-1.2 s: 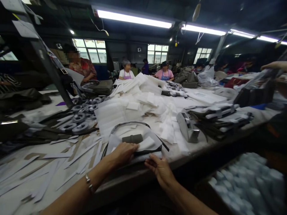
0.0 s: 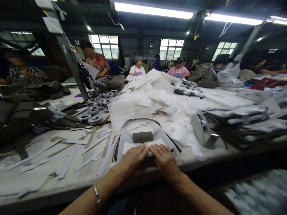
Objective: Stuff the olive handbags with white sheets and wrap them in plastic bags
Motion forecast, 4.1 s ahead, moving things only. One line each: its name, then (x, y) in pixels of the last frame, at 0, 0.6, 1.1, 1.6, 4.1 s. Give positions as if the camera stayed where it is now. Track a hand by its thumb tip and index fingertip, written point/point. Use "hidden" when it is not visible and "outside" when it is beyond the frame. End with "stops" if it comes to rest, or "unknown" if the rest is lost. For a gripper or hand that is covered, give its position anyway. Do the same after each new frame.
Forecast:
left hand: (140, 155)/(149, 149) (141, 159)/(148, 150) (141, 154)/(147, 147) (140, 151)/(146, 144) unknown
right hand: (156, 156)/(149, 149) (156, 156)/(149, 151) (152, 155)/(147, 147) (149, 151)/(145, 142) (185, 113)/(187, 111)

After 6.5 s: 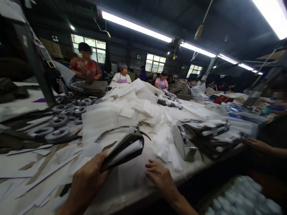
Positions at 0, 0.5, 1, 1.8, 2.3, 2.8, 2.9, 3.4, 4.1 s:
olive handbag with white foam padding: (112, 154) (111, 155) (113, 155) (116, 151) (121, 159) (123, 159) stops
thin white wrapping strip: (146, 182) (140, 180) (136, 177) (130, 174) (142, 123) (129, 138) (129, 138) (128, 140) (123, 142)
left hand: (105, 164)/(109, 152) (102, 165)/(104, 153) (99, 172)/(106, 158) (105, 165)/(110, 154) (117, 173)/(126, 163) (126, 176)/(131, 165) (126, 177)/(131, 166) (137, 176)/(141, 162) (135, 179)/(141, 165)
right hand: (146, 174)/(145, 174) (153, 148)/(158, 143) (136, 139)/(134, 134) (145, 140)/(145, 140) (148, 125)/(148, 127) (136, 138)/(139, 137) (136, 137)/(138, 136) (134, 137)/(136, 138) (131, 146)/(137, 142)

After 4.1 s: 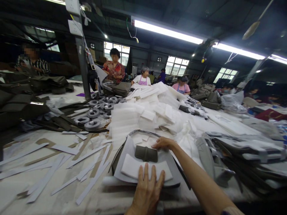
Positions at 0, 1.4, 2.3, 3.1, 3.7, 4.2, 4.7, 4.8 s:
thin white wrapping strip: (152, 144) (169, 197) outside (173, 181) (173, 210) outside (169, 169) (168, 166)
left hand: (156, 184)/(164, 171) (155, 184)/(165, 172) (157, 185)/(167, 175) (159, 185)/(167, 182) (163, 187)/(168, 183) (164, 183)/(168, 183) (163, 187)/(165, 182) (162, 182)/(164, 180)
right hand: (152, 148)/(158, 146) outside outside (170, 187)/(169, 188) (178, 213)/(172, 211) (175, 212)/outside (167, 175)/(167, 181) (165, 174)/(167, 181)

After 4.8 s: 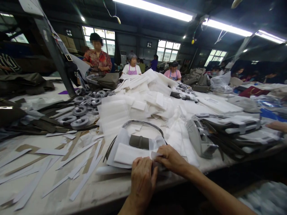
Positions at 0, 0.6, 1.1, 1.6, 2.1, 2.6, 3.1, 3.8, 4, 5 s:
thin white wrapping strip: (155, 152) (156, 150) (157, 152) (158, 153) (156, 152) (154, 152) (154, 152) (154, 144) (157, 147) (159, 148)
piece of clear tape: hidden hidden hidden (219, 141) (170, 146) (152, 140) (152, 146) hidden hidden hidden
left hand: (153, 166)/(155, 164) (156, 170)/(159, 162) (156, 170)/(159, 162) (155, 170)/(159, 162) (158, 170)/(160, 163) (156, 171)/(159, 163) (156, 172)/(159, 164) (119, 181)/(129, 161) (123, 171)/(131, 163) (121, 170)/(130, 161)
right hand: (156, 158)/(158, 164) (157, 148)/(157, 148) (211, 136)/(212, 142) (219, 140)/(219, 144) (174, 154)/(175, 156) (151, 141)/(150, 137) (151, 149)/(148, 150) (149, 164)/(142, 155) (140, 168)/(133, 158) (135, 168)/(129, 160)

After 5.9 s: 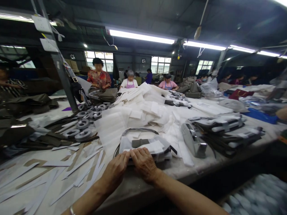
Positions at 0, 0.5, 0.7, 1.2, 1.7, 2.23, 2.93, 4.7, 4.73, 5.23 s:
olive handbag with white foam padding: (141, 149) (140, 154) (140, 153) (139, 152) (139, 153) (138, 149) (137, 148) (128, 134) (127, 134) (142, 143)
thin white wrapping strip: (157, 148) (156, 148) (155, 149) (154, 150) (154, 150) (152, 145) (150, 142) (134, 125) (133, 125) (152, 139)
thin white wrapping strip: hidden hidden hidden (185, 157) (185, 157) (187, 151) (159, 158) (146, 176) (146, 176) (142, 189)
left hand: (122, 164)/(131, 154) (118, 173)/(129, 163) unknown
right hand: (134, 159)/(130, 151) (142, 167)/(138, 160) (178, 143)/(177, 142) (185, 151)/(185, 154) (184, 153)/(185, 156) (186, 147)/(185, 149) (158, 156)/(156, 157) (157, 155)/(157, 152) (156, 165)/(153, 159) (145, 179)/(144, 185)

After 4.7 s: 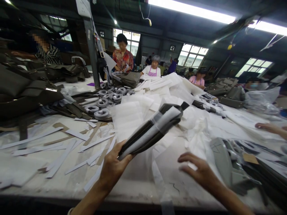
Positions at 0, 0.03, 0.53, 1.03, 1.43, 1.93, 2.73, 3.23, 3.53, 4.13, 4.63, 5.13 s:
olive handbag with white foam padding: (150, 130) (149, 130) (168, 148) (168, 166) (167, 165) (167, 162) (174, 162) (176, 164) (178, 163) (176, 161) (177, 167) (172, 164)
thin white wrapping strip: (159, 121) (158, 121) (183, 149) (189, 174) (190, 174) (189, 172) (194, 166) (196, 169) (197, 167) (198, 167) (199, 173) (196, 167)
thin white wrapping strip: (161, 185) (161, 185) (156, 200) (160, 157) (161, 139) (155, 135) (158, 153) (161, 158) (159, 173) (158, 212) (168, 187) (159, 155)
left hand: (130, 152)/(127, 141) (130, 152)/(127, 141) (135, 158)/(141, 147) (145, 174)/(152, 168) (145, 175)/(152, 168) (148, 174)/(155, 166) (149, 173)/(157, 161) (149, 171)/(159, 168) (146, 171)/(159, 165) (149, 169)/(160, 163) (158, 185)/(161, 173) (157, 168)/(159, 170)
right hand: (180, 167)/(179, 162) (178, 179)/(173, 168) (162, 192)/(158, 196) unknown

